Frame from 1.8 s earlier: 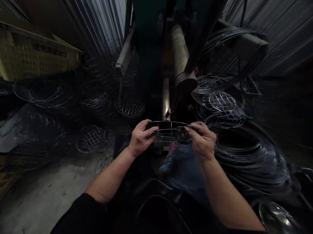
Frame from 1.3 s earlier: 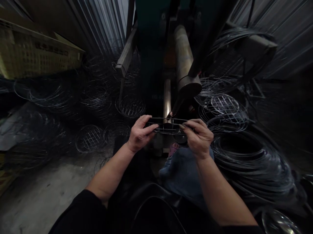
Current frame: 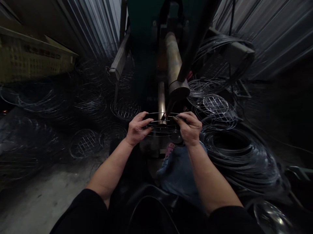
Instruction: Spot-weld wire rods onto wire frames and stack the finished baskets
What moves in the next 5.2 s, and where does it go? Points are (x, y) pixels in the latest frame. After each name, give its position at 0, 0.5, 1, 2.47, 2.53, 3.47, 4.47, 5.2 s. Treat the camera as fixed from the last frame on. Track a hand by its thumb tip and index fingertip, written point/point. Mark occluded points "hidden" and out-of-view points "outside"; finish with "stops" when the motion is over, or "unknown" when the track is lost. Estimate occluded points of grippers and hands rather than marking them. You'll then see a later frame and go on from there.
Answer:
round wire basket: (162, 124) (164, 124) (168, 129) (164, 126) (163, 125) (164, 129) (164, 127) (162, 124)
left hand: (152, 126)/(152, 120) (158, 141)/(155, 130) (174, 136)/(155, 122) (161, 126)/(160, 125) (160, 124)/(160, 125) unknown
right hand: (175, 117)/(176, 118) (185, 128)/(187, 117) (185, 142)/(187, 133) (170, 136)/(172, 134) (170, 134)/(171, 133) (173, 143)/(178, 130) (169, 133)/(173, 127) (170, 134)/(171, 131)

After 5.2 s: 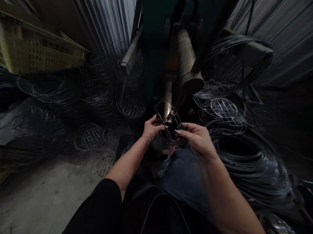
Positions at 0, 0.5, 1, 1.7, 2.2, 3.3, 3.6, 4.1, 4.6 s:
round wire basket: (168, 122) (171, 123) (170, 124) (169, 126) (168, 125) (170, 128) (171, 130) (170, 130) (169, 126)
left hand: (168, 127)/(161, 116) (168, 127)/(163, 116) (168, 128)/(163, 117) (166, 124)/(162, 122) (164, 121)/(160, 124) (166, 127)/(163, 127) (167, 129)/(164, 129) (166, 130)/(164, 128) (165, 124)/(162, 122)
right hand: (176, 131)/(177, 129) (175, 130)/(177, 126) (178, 140)/(179, 134) (175, 143)/(176, 136) (174, 134)/(178, 127) (179, 143)/(183, 133) (182, 155)/(185, 154) (181, 156)/(179, 155) (176, 138)/(179, 133)

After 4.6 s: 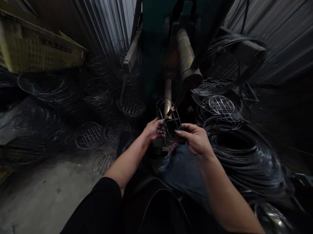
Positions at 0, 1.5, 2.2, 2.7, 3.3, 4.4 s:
left hand: (165, 120)/(162, 119) (167, 135)/(167, 120) (167, 135)/(166, 122) (169, 133)/(166, 119) (168, 131)/(166, 116) (167, 123)/(165, 118)
right hand: (176, 131)/(179, 127) (178, 143)/(179, 143) (180, 143)/(177, 144) (181, 134)/(184, 128) (176, 126)/(182, 122) (176, 117)/(178, 117)

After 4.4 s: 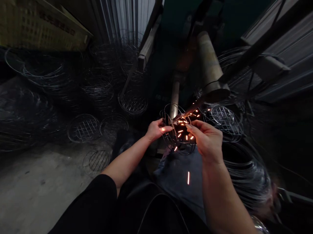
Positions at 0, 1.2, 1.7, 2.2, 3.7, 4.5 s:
round wire basket: (177, 126) (179, 156) (174, 151) (225, 165) outside hidden
left hand: (173, 128)/(170, 123) (179, 170)/(168, 150) (176, 162)/(163, 139) (234, 192)/(214, 155) unknown
right hand: (186, 125)/(187, 124) (162, 189)/(170, 166) (162, 190)/(171, 165) (194, 205)/(211, 179) unknown

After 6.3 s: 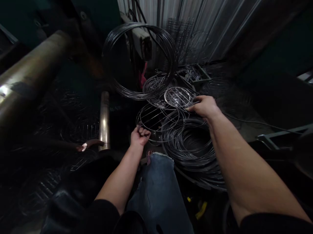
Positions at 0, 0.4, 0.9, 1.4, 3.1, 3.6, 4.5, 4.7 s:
round wire basket frame with parallel bars: (160, 121) (153, 130) (140, 146) (116, 187) hidden hidden (54, 196) (64, 189)
thin wire ring: hidden (177, 119) (166, 129) (111, 203) hidden hidden (50, 185) (61, 179)
steel bowl of short wire pieces: outside outside outside outside outside outside (106, 232) outside

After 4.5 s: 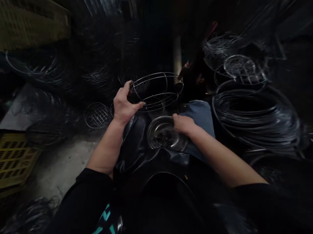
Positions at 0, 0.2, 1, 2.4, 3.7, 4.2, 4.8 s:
round wire basket frame with parallel bars: (156, 92) (159, 91) (164, 99) (170, 85) (175, 81) (178, 61) (174, 61)
thin wire ring: (156, 83) (160, 83) (166, 93) hidden (178, 77) (180, 55) (175, 56)
short wire piece: hidden hidden hidden (204, 101) (207, 91) (208, 68) (213, 64)
left hand: (148, 103)/(132, 81) (152, 102)/(138, 81) (156, 106)/(145, 84) (154, 91)/(146, 85) (154, 79)/(149, 76) (158, 64)/(143, 60) (156, 62)/(146, 61)
right hand: (178, 124)/(174, 118) (165, 135)/(158, 128) (168, 134)/(166, 133) (205, 101)/(207, 100) (206, 87)/(209, 91) (208, 65)/(212, 70) (216, 64)/(219, 63)

